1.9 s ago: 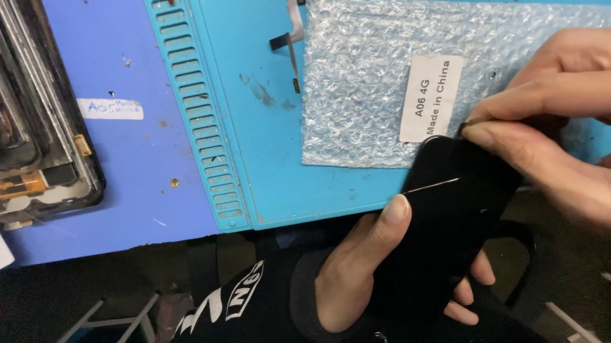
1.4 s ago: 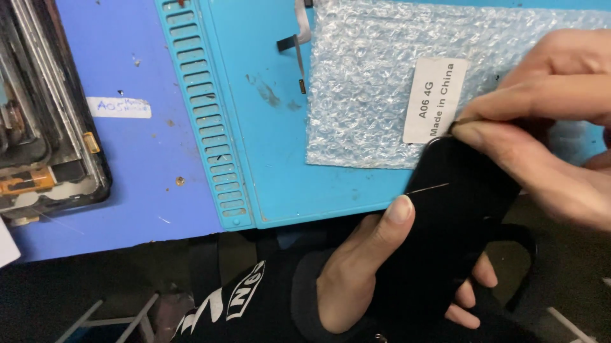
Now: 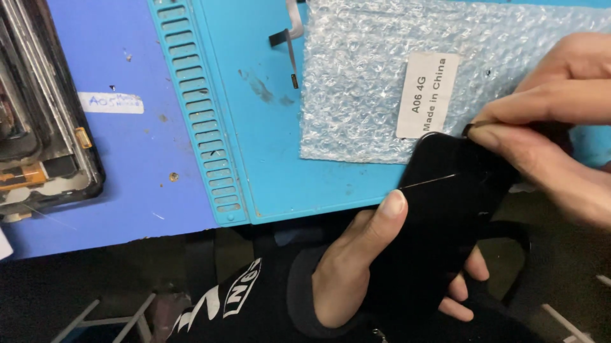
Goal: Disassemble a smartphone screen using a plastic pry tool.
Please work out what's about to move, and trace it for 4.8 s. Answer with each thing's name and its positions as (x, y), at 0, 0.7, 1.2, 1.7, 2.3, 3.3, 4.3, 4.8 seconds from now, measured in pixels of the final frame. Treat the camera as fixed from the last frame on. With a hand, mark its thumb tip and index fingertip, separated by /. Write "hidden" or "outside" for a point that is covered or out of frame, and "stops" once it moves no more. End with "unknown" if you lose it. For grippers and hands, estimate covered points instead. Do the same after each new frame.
metal razor blade: (472, 128) (503, 141) (494, 137) (497, 136) (532, 128) (494, 141) (493, 140) (488, 138)
left hand: (389, 189)/(472, 240) (390, 185)/(471, 239) (387, 187)/(474, 227) (389, 184)/(474, 230) (389, 185)/(475, 227) (388, 182)/(474, 210) (387, 180)/(472, 214) (388, 186)/(470, 217)
right hand: (496, 137)/(477, 119) (521, 147)/(518, 138) (518, 146)/(513, 132) (513, 146)/(508, 131) (545, 126)/(538, 125) (511, 149)/(512, 134) (510, 148)/(514, 144) (500, 147)/(498, 133)

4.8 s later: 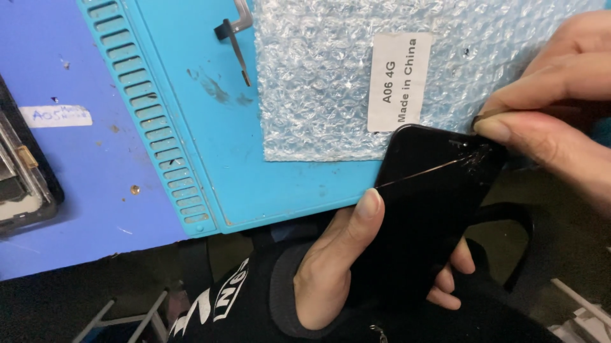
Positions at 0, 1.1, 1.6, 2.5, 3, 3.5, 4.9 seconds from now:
left hand: (363, 184)/(459, 210) (360, 183)/(455, 224) (362, 183)/(463, 215) (360, 179)/(462, 215) (360, 181)/(450, 234) (358, 181)/(446, 243) (361, 183)/(445, 243)
right hand: (492, 131)/(490, 115) (499, 131)/(502, 124) (497, 129)/(497, 122) (501, 132)/(500, 125) (500, 124)/(501, 116) (485, 125)/(485, 108) (490, 127)/(486, 109)

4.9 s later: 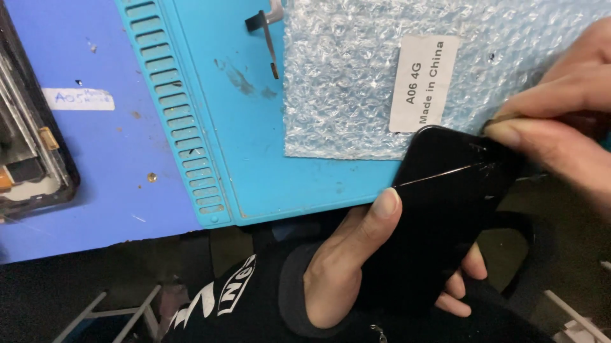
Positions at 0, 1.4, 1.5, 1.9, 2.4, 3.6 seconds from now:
metal razor blade: (489, 124) (467, 116) (456, 116) (470, 112) (463, 113) (446, 116)
right hand: (502, 134)/(499, 117) (484, 128)/(473, 111) (476, 124)/(465, 107) (488, 129)/(476, 114) (478, 122)/(468, 108) (479, 129)/(468, 116)

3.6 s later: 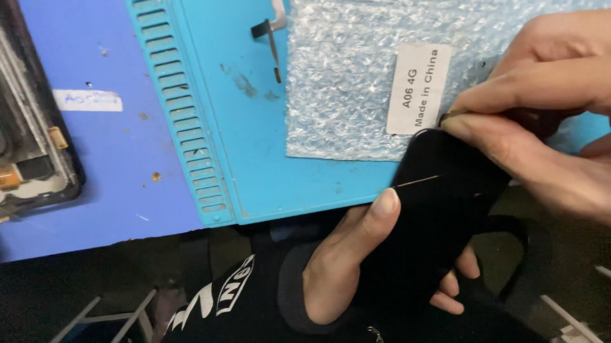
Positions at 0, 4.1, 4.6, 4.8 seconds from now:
black smartphone with cracked screen: (428, 229) (468, 248) stops
left hand: (383, 186)/(455, 248) (382, 186)/(509, 208) (388, 187)/(522, 221) (383, 185)/(527, 234)

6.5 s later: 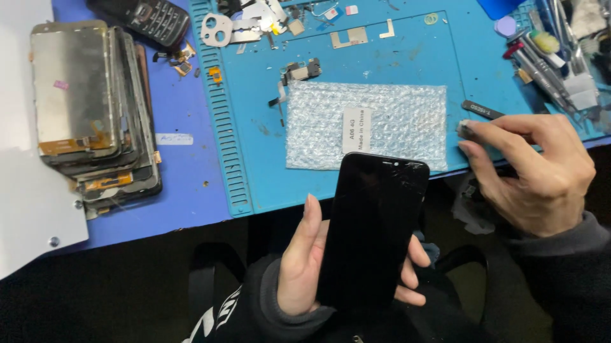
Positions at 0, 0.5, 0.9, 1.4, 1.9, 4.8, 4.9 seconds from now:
black smartphone with cracked screen: (371, 235) (373, 248) (348, 227) (351, 147) (336, 146) (325, 148) (326, 148)
flat black pry tool: hidden (578, 93) (578, 93) (578, 93) hidden (513, 154) (501, 153)
left hand: (305, 194)/(409, 235) (307, 200)/(402, 207) (253, 202)/(308, 122) (370, 135)/(323, 84) (359, 135)/(322, 90) (345, 137)/(324, 97) (345, 138)/(323, 100)
right hand: (467, 142)/(476, 124) (429, 215)/(412, 179) (451, 200)/(431, 163) (530, 129)/(544, 107) (542, 116)/(561, 102) (540, 160)/(511, 149) (553, 158)/(504, 152)

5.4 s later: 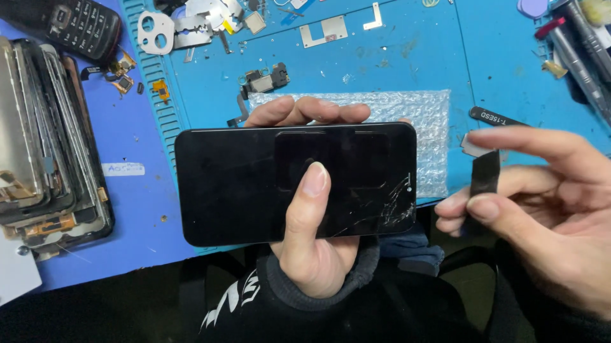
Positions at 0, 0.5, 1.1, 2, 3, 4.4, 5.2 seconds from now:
black smartphone with cracked screen: (298, 183) (292, 169) (283, 180) hidden (306, 212) (296, 184) (318, 215)
flat black pry tool: (483, 186) (437, 201) (434, 197) (431, 189) (422, 183) (435, 176) (430, 178)
left hand: (319, 173)/(288, 109) (308, 159)/(275, 115) (323, 167)/(278, 120) unknown
right hand: (480, 195)/(491, 129) (448, 186)/(439, 174) (443, 179)/(427, 179) (431, 177)/(427, 182) (424, 167)/(422, 171) (437, 167)/(434, 169) (436, 166)/(436, 165)

